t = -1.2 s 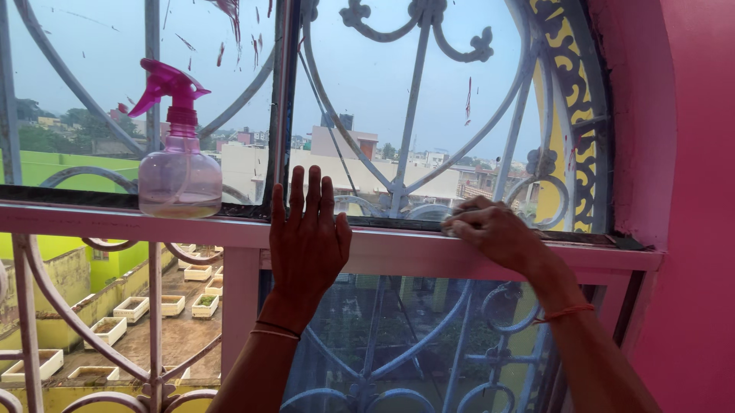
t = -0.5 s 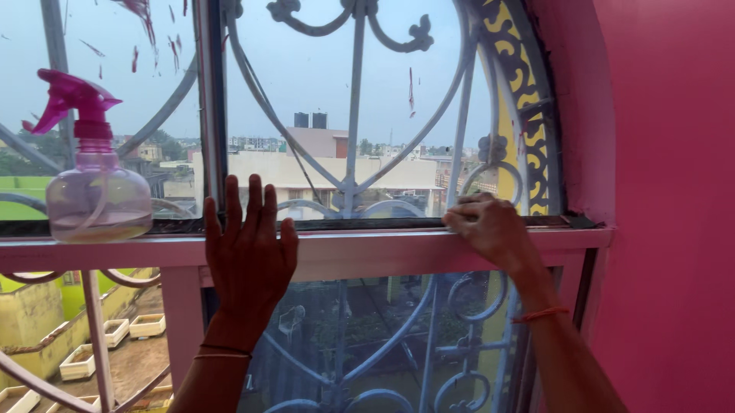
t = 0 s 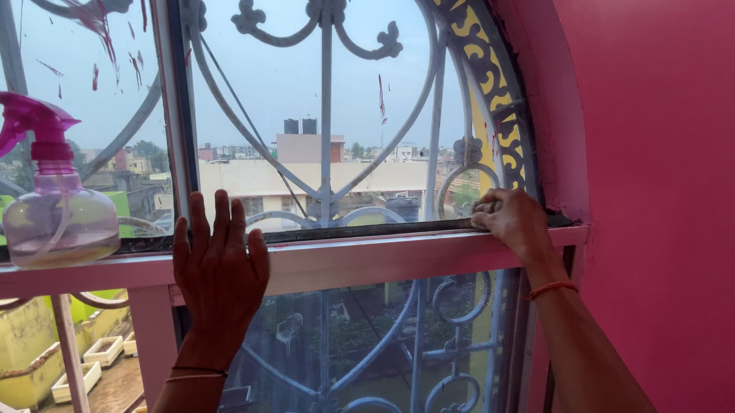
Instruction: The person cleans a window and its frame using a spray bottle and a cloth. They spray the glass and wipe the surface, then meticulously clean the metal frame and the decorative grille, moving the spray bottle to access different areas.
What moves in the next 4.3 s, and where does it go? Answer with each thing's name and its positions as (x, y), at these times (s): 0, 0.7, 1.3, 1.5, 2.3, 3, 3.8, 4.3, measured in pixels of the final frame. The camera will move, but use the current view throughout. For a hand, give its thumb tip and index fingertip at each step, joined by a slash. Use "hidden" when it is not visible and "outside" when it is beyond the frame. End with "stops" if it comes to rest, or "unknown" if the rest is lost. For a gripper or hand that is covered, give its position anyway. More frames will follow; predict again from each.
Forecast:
small grey cleaning cloth: (481, 213) (512, 196) (463, 189) (452, 217) (570, 221) (560, 223) (550, 219) (556, 270)
left hand: (253, 231)/(235, 203) (333, 225)/(306, 192) (342, 224)/(325, 199) stops
right hand: (472, 222)/(481, 207) (507, 197)/(516, 186) (464, 208)/(463, 186) (454, 231)/(449, 215) (567, 237)/(580, 211) (556, 239)/(575, 216) (546, 235)/(555, 209) (556, 286)/(578, 267)

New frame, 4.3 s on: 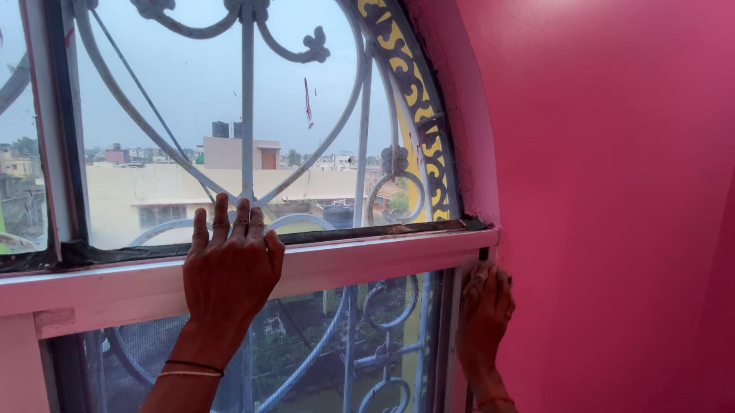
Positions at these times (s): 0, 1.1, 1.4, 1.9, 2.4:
small grey cleaning cloth: (475, 273) (466, 242) (458, 237) (466, 237) (473, 282)
right hand: (476, 288)/(494, 269) (466, 254)/(478, 235) (456, 252)/(467, 232) (461, 250)/(471, 231) (471, 291)/(485, 273)

